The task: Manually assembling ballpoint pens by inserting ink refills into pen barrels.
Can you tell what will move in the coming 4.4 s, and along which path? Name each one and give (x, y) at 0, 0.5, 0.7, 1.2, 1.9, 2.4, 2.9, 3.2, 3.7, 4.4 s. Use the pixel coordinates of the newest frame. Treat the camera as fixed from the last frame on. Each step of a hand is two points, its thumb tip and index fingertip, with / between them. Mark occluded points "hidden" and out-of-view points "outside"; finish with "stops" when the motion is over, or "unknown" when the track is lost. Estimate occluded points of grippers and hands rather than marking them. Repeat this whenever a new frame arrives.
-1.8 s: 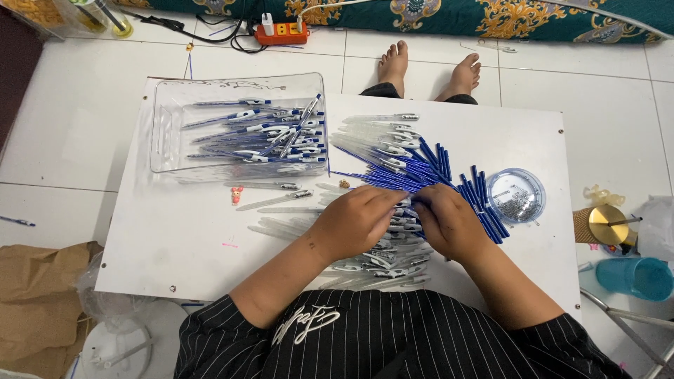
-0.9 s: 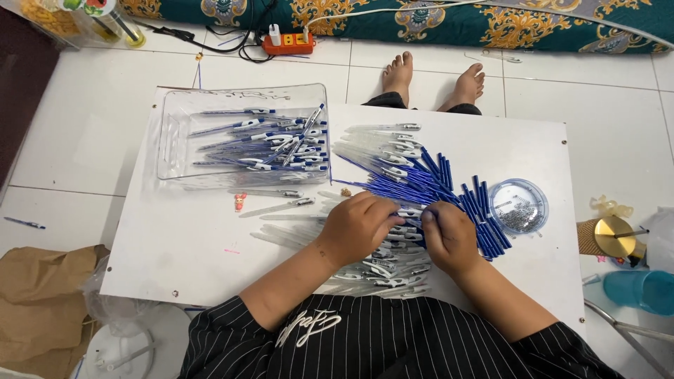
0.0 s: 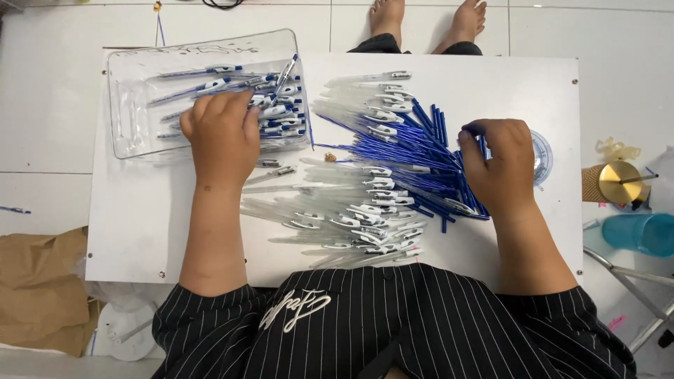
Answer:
clear pen barrel with white clip: hidden hidden hidden hidden (383, 179) (393, 184) (388, 182) (370, 170) (370, 167) (366, 163)
left hand: (258, 106)/(254, 94) (348, 186)/(362, 169) (348, 183)/(361, 166) (356, 182)/(364, 172) (368, 191)/(375, 176) (378, 192)/(386, 178) (376, 192)/(383, 177) (366, 179)/(370, 163) (363, 175)/(368, 160) (358, 172)/(364, 159)
right hand: (468, 129)/(465, 127) (529, 138)/(532, 131) (518, 148)/(522, 140) (504, 156)/(510, 141) (496, 153)/(499, 144) (422, 189)/(423, 178) (413, 189)/(414, 170) (427, 170)/(427, 151) (431, 170)/(428, 159) (445, 156)/(439, 152)

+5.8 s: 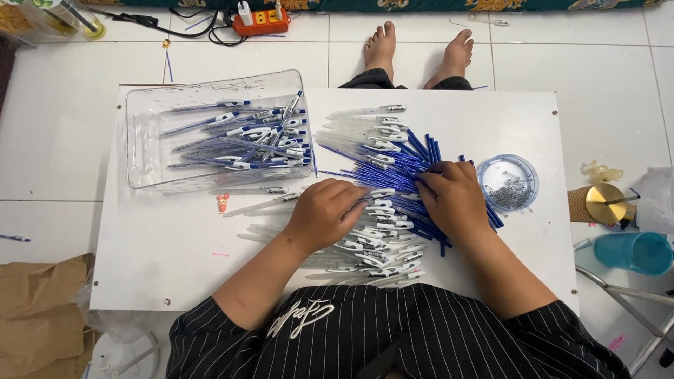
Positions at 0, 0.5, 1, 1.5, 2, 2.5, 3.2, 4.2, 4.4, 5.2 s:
clear pen barrel with white clip: (374, 195) (369, 188) (376, 191) (383, 198) (383, 199) (385, 203) (386, 207) (285, 140) hidden hidden
short blue plastic tube: hidden (428, 176) (411, 189) (405, 197) (404, 198) hidden hidden hidden hidden hidden
left hand: (365, 202)/(369, 191) (361, 197)/(366, 183) (363, 200)/(369, 188) (365, 204)/(372, 195) (366, 207)/(373, 196) (368, 210)/(374, 199) (370, 212)/(375, 202) (275, 150)/(280, 138) (262, 153)/(269, 130) (339, 210)/(348, 202)
right hand: (421, 183)/(420, 176) (434, 175)/(429, 172) (428, 184)/(419, 181) (418, 196)/(408, 192) (417, 197)/(409, 191) (415, 201)/(408, 191) (406, 207)/(399, 185) (490, 162)/(488, 148) (508, 153)/(509, 147) (493, 187)/(499, 185)

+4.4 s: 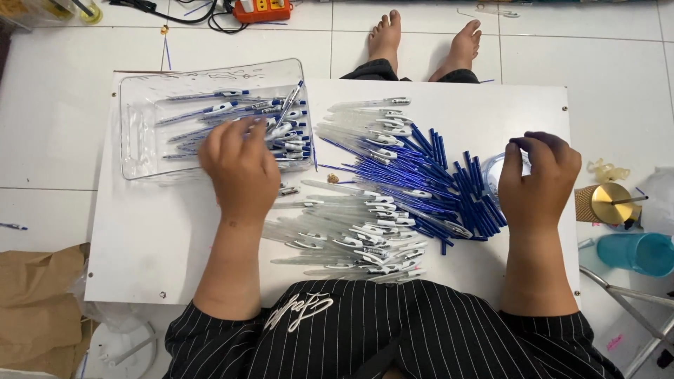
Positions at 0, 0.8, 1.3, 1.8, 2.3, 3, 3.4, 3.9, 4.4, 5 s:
clear pen barrel with white clip: hidden hidden hidden hidden hidden (386, 205) (386, 204) (389, 210) (381, 187) (378, 185)
left hand: (262, 147)/(269, 123) (340, 205)/(349, 197) (343, 203)/(354, 191) (340, 200)/(354, 190) (342, 201)/(355, 191) (351, 203)/(364, 200) (353, 205)/(365, 201) (357, 209)/(370, 204) (350, 193)/(361, 187) (347, 192)/(358, 183)
right hand: (514, 149)/(515, 143) (498, 183)/(503, 181) (500, 190)/(504, 186) (507, 181)/(510, 165) (505, 173)/(512, 169) (425, 207)/(419, 199) (420, 212)/(416, 203) (415, 218)/(412, 205) (427, 193)/(424, 183) (450, 184)/(443, 180)

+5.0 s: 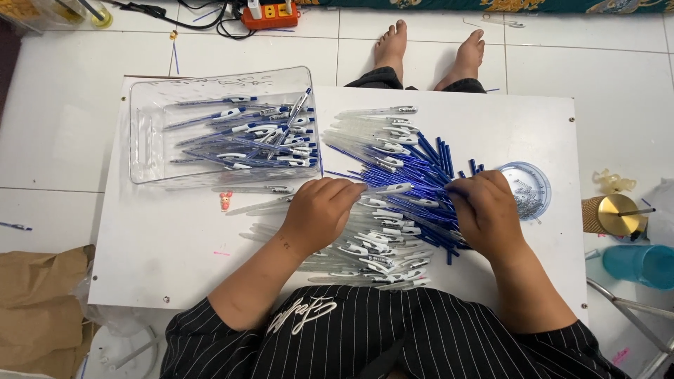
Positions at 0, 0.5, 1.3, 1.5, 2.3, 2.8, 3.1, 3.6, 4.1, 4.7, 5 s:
clear pen barrel with white clip: (383, 189) (383, 192) (386, 195) (389, 198) (396, 201) (389, 190) stops
left hand: (352, 196)/(363, 187) (351, 197)/(365, 189) (355, 201)/(366, 194) (357, 203)/(368, 197) (366, 205)/(376, 199) (362, 196)/(370, 187) (363, 197)/(369, 190) (364, 200)/(370, 192) (364, 198)/(370, 192) (361, 198)/(372, 190) (357, 197)/(370, 188)
right hand: (455, 190)/(448, 186) (457, 187)/(450, 183) (460, 183)/(447, 182) (452, 189)/(439, 187) (425, 209)/(420, 183) (459, 170)/(464, 160) (455, 171)/(461, 163) (461, 177)/(468, 171) (460, 176)/(466, 169) (442, 193)/(444, 189) (441, 190)/(442, 186)

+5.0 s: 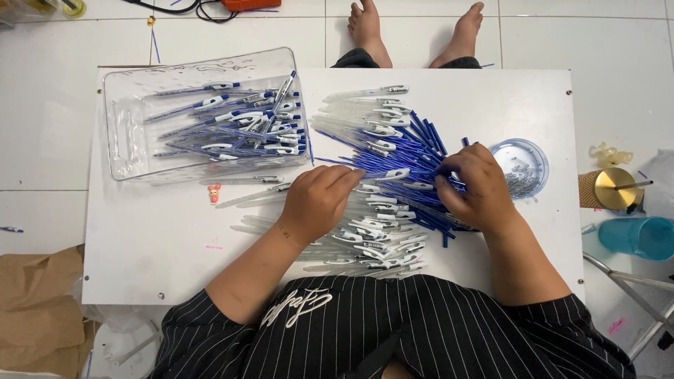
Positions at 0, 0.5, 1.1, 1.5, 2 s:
clear pen barrel with white clip: (381, 176) (385, 181) (391, 187) (391, 187) (394, 195)
left hand: (349, 183)/(362, 173) (349, 184)/(364, 176) (355, 187)/(368, 185) (356, 189)/(368, 185) (363, 196)/(370, 194)
right hand: (435, 172)/(436, 168) (431, 174)/(428, 170) (424, 185)/(421, 177) (430, 184)/(423, 181) (431, 182)/(426, 192)

